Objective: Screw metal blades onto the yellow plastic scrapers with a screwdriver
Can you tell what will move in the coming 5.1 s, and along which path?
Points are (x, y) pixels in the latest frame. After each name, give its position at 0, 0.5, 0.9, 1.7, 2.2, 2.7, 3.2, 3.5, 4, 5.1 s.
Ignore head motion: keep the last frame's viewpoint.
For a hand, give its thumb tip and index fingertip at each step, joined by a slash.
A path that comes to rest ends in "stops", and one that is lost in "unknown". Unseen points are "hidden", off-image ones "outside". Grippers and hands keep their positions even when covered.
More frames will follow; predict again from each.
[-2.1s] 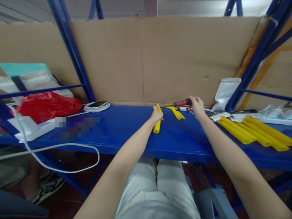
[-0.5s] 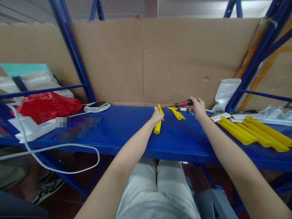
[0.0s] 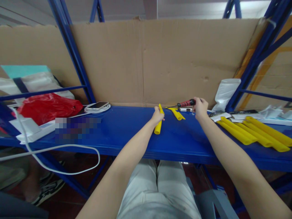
yellow plastic scraper: (159, 120) (160, 119) (162, 118) (165, 118) (166, 118) (165, 119) (162, 117) (163, 118) (165, 118) (164, 115)
red and black screwdriver: (185, 104) (178, 110) (167, 119) (169, 121) stops
left hand: (163, 115)/(161, 109) (164, 114)/(161, 106) (166, 114)/(165, 104) (171, 118)/(171, 107) (172, 117)/(172, 107) (173, 118)/(173, 108) (169, 115)/(167, 107) (170, 116)/(168, 108) (172, 113)/(169, 106) (168, 109)/(167, 104)
right hand: (193, 95)/(195, 100) (182, 101)/(185, 105) (171, 122)/(173, 119) (172, 107)/(175, 108) (173, 107)/(176, 108) (173, 109)/(175, 109) (181, 107)/(179, 108) (197, 113)/(195, 115) (191, 109)/(190, 109) (191, 102)/(180, 103)

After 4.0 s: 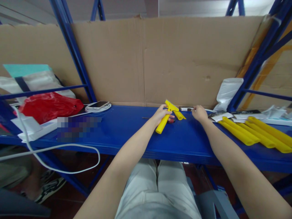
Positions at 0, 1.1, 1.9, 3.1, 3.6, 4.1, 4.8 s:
left hand: (172, 112)/(169, 106) (169, 109)/(168, 104) (168, 115)/(177, 108) (171, 118)/(176, 112) (168, 117)/(177, 113) stops
right hand: (192, 109)/(191, 109) (192, 101)/(181, 103) (202, 104)/(193, 106) (201, 110)/(209, 113) (197, 112)/(206, 113) unknown

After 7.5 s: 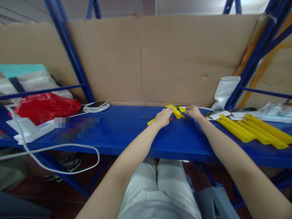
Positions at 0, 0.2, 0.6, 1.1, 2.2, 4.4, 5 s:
yellow plastic scraper: (162, 116) (161, 116) (161, 116) (161, 116) (181, 105) (174, 113) (171, 113)
left hand: (168, 117)/(175, 111) (169, 117)/(175, 111) (169, 117)/(174, 111) (169, 117)/(175, 111) (169, 117)/(180, 107) (172, 114)/(174, 113) (166, 115)/(171, 111)
right hand: (185, 111)/(184, 109) (185, 113)/(183, 110) (182, 114)/(180, 115) (179, 107)/(177, 109) (191, 100)/(191, 101) (177, 115)/(173, 114) (187, 106)/(185, 107)

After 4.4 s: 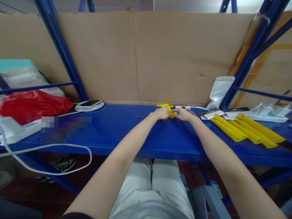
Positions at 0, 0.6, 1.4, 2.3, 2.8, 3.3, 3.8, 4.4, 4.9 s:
yellow plastic scraper: (169, 112) (164, 111) stops
yellow plastic scraper: (235, 127) (235, 127) (236, 126) (168, 108) (167, 106) (165, 107) (160, 106) (156, 107) (146, 106)
black and white card sleeve: (218, 113) (218, 113) (218, 113) (168, 100) (164, 99) (161, 99) (158, 100) (157, 102) (156, 105)
left hand: (168, 113)/(170, 112) (162, 115)/(167, 111) (161, 114)/(167, 111) (163, 107)/(164, 104) (167, 104)/(167, 103) (157, 100)/(159, 100) (152, 98)/(153, 99) (149, 97)/(151, 98) (142, 98)/(143, 99)
right hand: (173, 114)/(169, 113) (182, 105)/(181, 106) (220, 118)/(221, 118) (170, 105)/(171, 101) (168, 106)/(169, 99) (172, 99)/(169, 101) (169, 102)/(169, 103) (165, 104)/(167, 106) (166, 104)/(168, 106)

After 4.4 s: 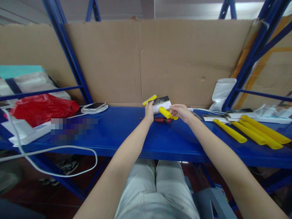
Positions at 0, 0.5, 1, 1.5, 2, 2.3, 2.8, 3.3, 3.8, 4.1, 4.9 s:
red and black screwdriver: (161, 120) (161, 120) (161, 120) (161, 120) (161, 120) (161, 120) (161, 120) (161, 120) (161, 120) (163, 120) (176, 107)
yellow plastic scraper: (160, 109) (150, 108) (148, 109) (149, 108) (154, 108) (155, 109) (156, 109) (157, 112) (156, 115) (155, 116) (155, 118)
black and white card sleeve: (161, 105) (160, 108) (161, 109) (173, 95) (187, 103) (185, 106) (184, 107) (184, 107) (184, 107) (184, 107) hidden
left hand: (152, 100)/(154, 100) (145, 101)/(146, 101) (145, 105)/(143, 102) (147, 105)/(145, 101) (152, 105)/(150, 101) (153, 106)/(152, 102) (154, 106)/(153, 102) (157, 107)/(153, 103) (160, 110)/(157, 106) (159, 111)/(157, 109) (159, 113)/(156, 110)
right hand: (169, 106)/(170, 108) (169, 106)/(171, 108) (171, 106)/(170, 107) (184, 96)/(183, 97) (193, 104)/(191, 101) (191, 105)/(191, 103) (191, 106)/(191, 104) (188, 103)/(189, 100) (167, 114)/(165, 115) (165, 122)/(164, 118) (182, 96)/(184, 102)

